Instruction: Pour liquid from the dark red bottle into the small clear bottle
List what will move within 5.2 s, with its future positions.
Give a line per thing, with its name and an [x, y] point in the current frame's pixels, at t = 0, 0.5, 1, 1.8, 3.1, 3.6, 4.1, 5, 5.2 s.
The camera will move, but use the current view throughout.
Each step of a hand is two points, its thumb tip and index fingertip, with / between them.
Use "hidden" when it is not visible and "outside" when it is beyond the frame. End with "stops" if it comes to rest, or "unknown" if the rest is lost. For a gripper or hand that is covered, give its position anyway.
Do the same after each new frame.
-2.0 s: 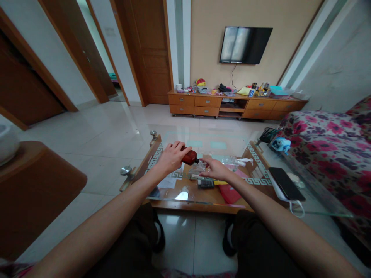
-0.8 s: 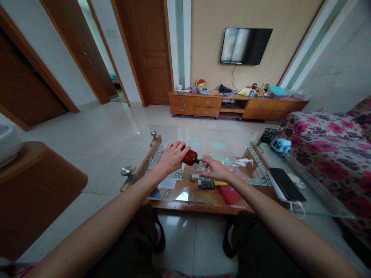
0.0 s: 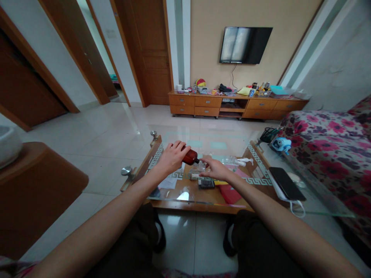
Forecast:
dark red bottle: [190, 156] [189, 156] [190, 156] [191, 155] [193, 153] [194, 149] [193, 153] [207, 145] [211, 144]
small clear bottle: [201, 167] [201, 167] [202, 167] [202, 167] [202, 168] [202, 168] [203, 167] [213, 169] [213, 169]
left hand: [181, 158]/[191, 149] [181, 157]/[192, 149] [182, 157]/[192, 150] [183, 157]/[193, 149] [187, 153]/[198, 150] [190, 153]/[204, 151] [185, 153]/[197, 148] [208, 152]/[205, 137] [211, 152]/[209, 137]
right hand: [201, 176]/[199, 160] [200, 175]/[198, 160] [200, 176]/[199, 160] [201, 175]/[199, 160] [201, 175]/[198, 159] [201, 175]/[199, 162] [202, 175]/[199, 159] [209, 152]/[215, 137] [210, 151]/[217, 137]

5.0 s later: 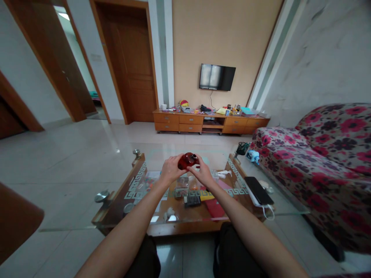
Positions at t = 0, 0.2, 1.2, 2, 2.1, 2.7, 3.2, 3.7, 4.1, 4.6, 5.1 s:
dark red bottle: [187, 161] [190, 161] [207, 161] stops
small clear bottle: [193, 184] [193, 184] [193, 184] [181, 181] [181, 181] [180, 181] [178, 176] [181, 179] [180, 177] [181, 181] [187, 182]
small black bottle cap: hidden [207, 188] [207, 188] hidden hidden hidden hidden hidden hidden [207, 185] [192, 177]
left hand: [189, 168]/[186, 155] [191, 168]/[189, 154] [178, 176]/[176, 170] [182, 189]/[182, 175] [182, 188]/[182, 175] [181, 190]/[181, 176] [180, 185]/[178, 174] [183, 187]/[181, 175] [182, 184]/[178, 174] [183, 187]/[180, 176] [189, 190]/[186, 177]
right hand: [189, 168]/[193, 154] [190, 167]/[196, 154] [206, 161]/[213, 154] [187, 182]/[185, 176] [187, 185]/[184, 180] [197, 184]/[193, 182] [198, 180]/[194, 170] [193, 183]/[187, 179] [203, 179]/[198, 177] [208, 187]/[206, 186] [194, 180]/[189, 174]

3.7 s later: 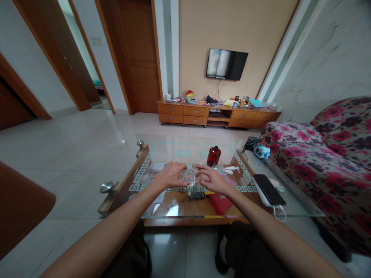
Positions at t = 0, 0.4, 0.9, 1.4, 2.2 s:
small clear bottle: [188, 176] [187, 173] [188, 178] [195, 180] [198, 182]
small black bottle cap: hidden hidden [215, 182] [199, 174] [203, 176]
left hand: [189, 184]/[187, 171] [189, 180]/[184, 169] [190, 184]/[186, 172] [197, 188]/[193, 173] [203, 187]/[203, 172]
right hand: [201, 181]/[195, 176] [211, 177]/[205, 174] [217, 185]/[214, 184] [203, 177]/[197, 170] [198, 176]/[202, 171]

